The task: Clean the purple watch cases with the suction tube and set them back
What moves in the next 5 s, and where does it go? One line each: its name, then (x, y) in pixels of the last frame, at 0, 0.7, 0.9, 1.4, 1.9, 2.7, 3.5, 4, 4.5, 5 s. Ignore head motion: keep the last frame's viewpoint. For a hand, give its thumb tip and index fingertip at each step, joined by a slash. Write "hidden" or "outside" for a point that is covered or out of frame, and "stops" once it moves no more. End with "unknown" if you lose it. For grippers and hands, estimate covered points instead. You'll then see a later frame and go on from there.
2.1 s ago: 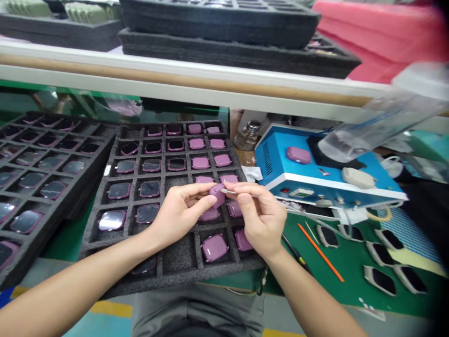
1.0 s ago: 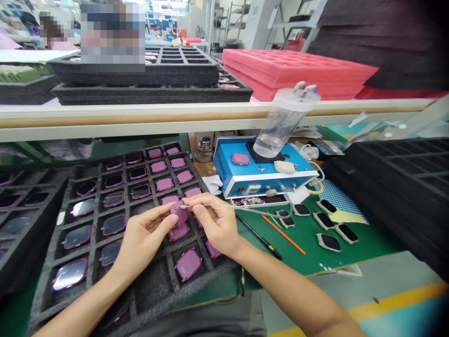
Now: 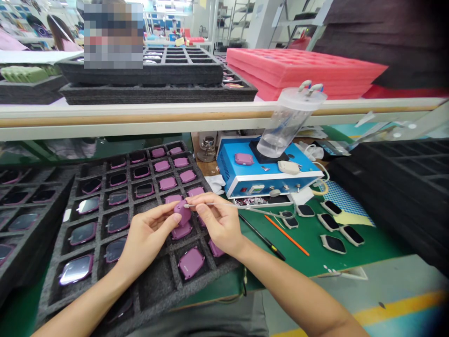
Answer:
clear suction tube with metal tip: (195, 205) (194, 209) (195, 209) (196, 209) (194, 212) (198, 216) (197, 207) stops
purple watch case: (182, 212) (181, 213) (180, 214) (181, 213) (179, 216) (159, 277) stops
purple watch case: (144, 190) (144, 190) (144, 190) (144, 190) (144, 190) (144, 190) (184, 209) stops
left hand: (186, 215)/(182, 202) (185, 219)/(183, 204) (185, 219)/(183, 204) (186, 219)/(182, 203) (185, 216)/(183, 202) (147, 241)/(155, 224) (191, 211)/(189, 199) (191, 216)/(191, 199) stops

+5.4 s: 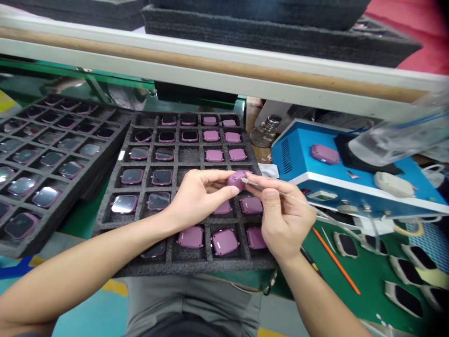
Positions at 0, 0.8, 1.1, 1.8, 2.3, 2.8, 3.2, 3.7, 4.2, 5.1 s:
clear suction tube with metal tip: (254, 184) (257, 179) stops
left hand: (245, 191)/(245, 175) (246, 189)/(245, 171) (246, 188)/(244, 170) (246, 187)/(242, 168) (247, 187)/(238, 169) (245, 188)/(238, 170) (244, 187)/(240, 171) (245, 185)/(237, 169) (247, 187)/(239, 169) (246, 191)/(241, 170)

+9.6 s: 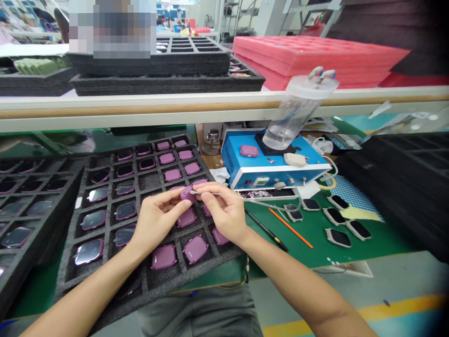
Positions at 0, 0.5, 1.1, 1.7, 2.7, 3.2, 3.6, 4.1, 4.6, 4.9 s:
clear suction tube with metal tip: (200, 193) (203, 194) (198, 202) (171, 207) (209, 225) (208, 223) (210, 214) (202, 227) (203, 225) (206, 223)
purple watch case: (164, 256) (164, 256) (164, 256) (164, 256) (168, 281) (161, 258) (164, 263) hidden hidden hidden
purple watch case: (187, 195) (186, 199) (182, 205) (109, 226) (153, 283) (125, 263) (139, 264) (153, 271) (155, 258) (160, 256)
left hand: (195, 203)/(192, 188) (188, 197)/(191, 188) (179, 207)/(189, 194) (113, 227)/(122, 217) (164, 289)/(165, 274) (157, 264)/(157, 256) (163, 265)/(162, 261) (147, 248)/(163, 244) (154, 256)/(165, 243) (159, 255)/(167, 244)
right hand: (204, 194)/(196, 194) (198, 198)/(197, 182) (191, 210)/(188, 205) (171, 213)/(171, 216) (184, 262)/(184, 255) (169, 267)/(164, 265) (196, 252)/(195, 252) (178, 273)/(175, 279) (169, 272)/(170, 270) (166, 264)/(180, 247)

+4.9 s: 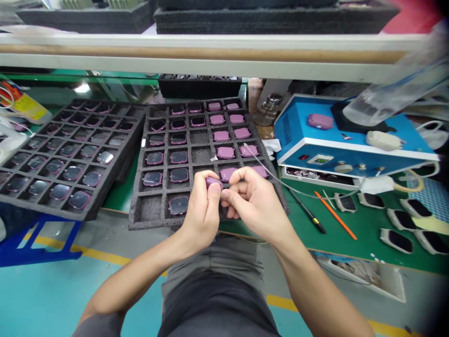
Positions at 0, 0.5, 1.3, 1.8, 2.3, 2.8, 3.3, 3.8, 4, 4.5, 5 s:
clear suction tube with metal tip: (264, 167) (271, 173) (256, 135) (256, 146) (255, 147) (255, 147) (259, 144) (262, 143) stops
purple watch case: (213, 185) (209, 182) (232, 145) (236, 147) (236, 147) (236, 147) (236, 143) stops
left hand: (216, 182)/(218, 180) (223, 182)/(214, 178) (238, 148)/(232, 138) (242, 152)/(236, 141) (243, 152)/(238, 140) (243, 153)/(238, 141) (243, 149)/(237, 137) stops
right hand: (219, 191)/(230, 184) (349, 203)/(324, 206) (270, 138)/(260, 138) (264, 150)/(259, 147) (261, 152)/(257, 147) (260, 152)/(256, 148) (260, 148)/(255, 144) stops

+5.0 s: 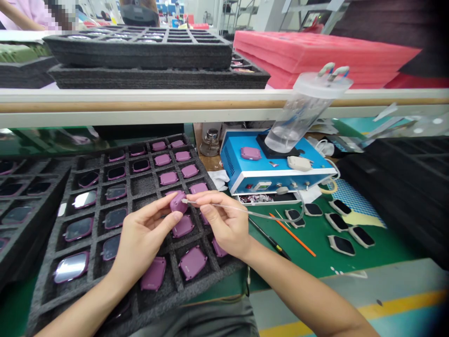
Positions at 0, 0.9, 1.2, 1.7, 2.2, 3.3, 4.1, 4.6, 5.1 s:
clear suction tube with metal tip: (201, 203) (201, 204) (201, 204) (201, 204) (198, 207) stops
purple watch case: (179, 203) (179, 203) (179, 203) (180, 204) (177, 207) (177, 207) (175, 209) (176, 210) (176, 214)
left hand: (187, 212)/(179, 193) (186, 213)/(179, 193) (186, 213)/(179, 193) (184, 214)/(178, 194) (184, 217)/(179, 196) (183, 218)/(178, 196) (188, 231)/(175, 193) (188, 226)/(173, 192) (179, 228)/(174, 197)

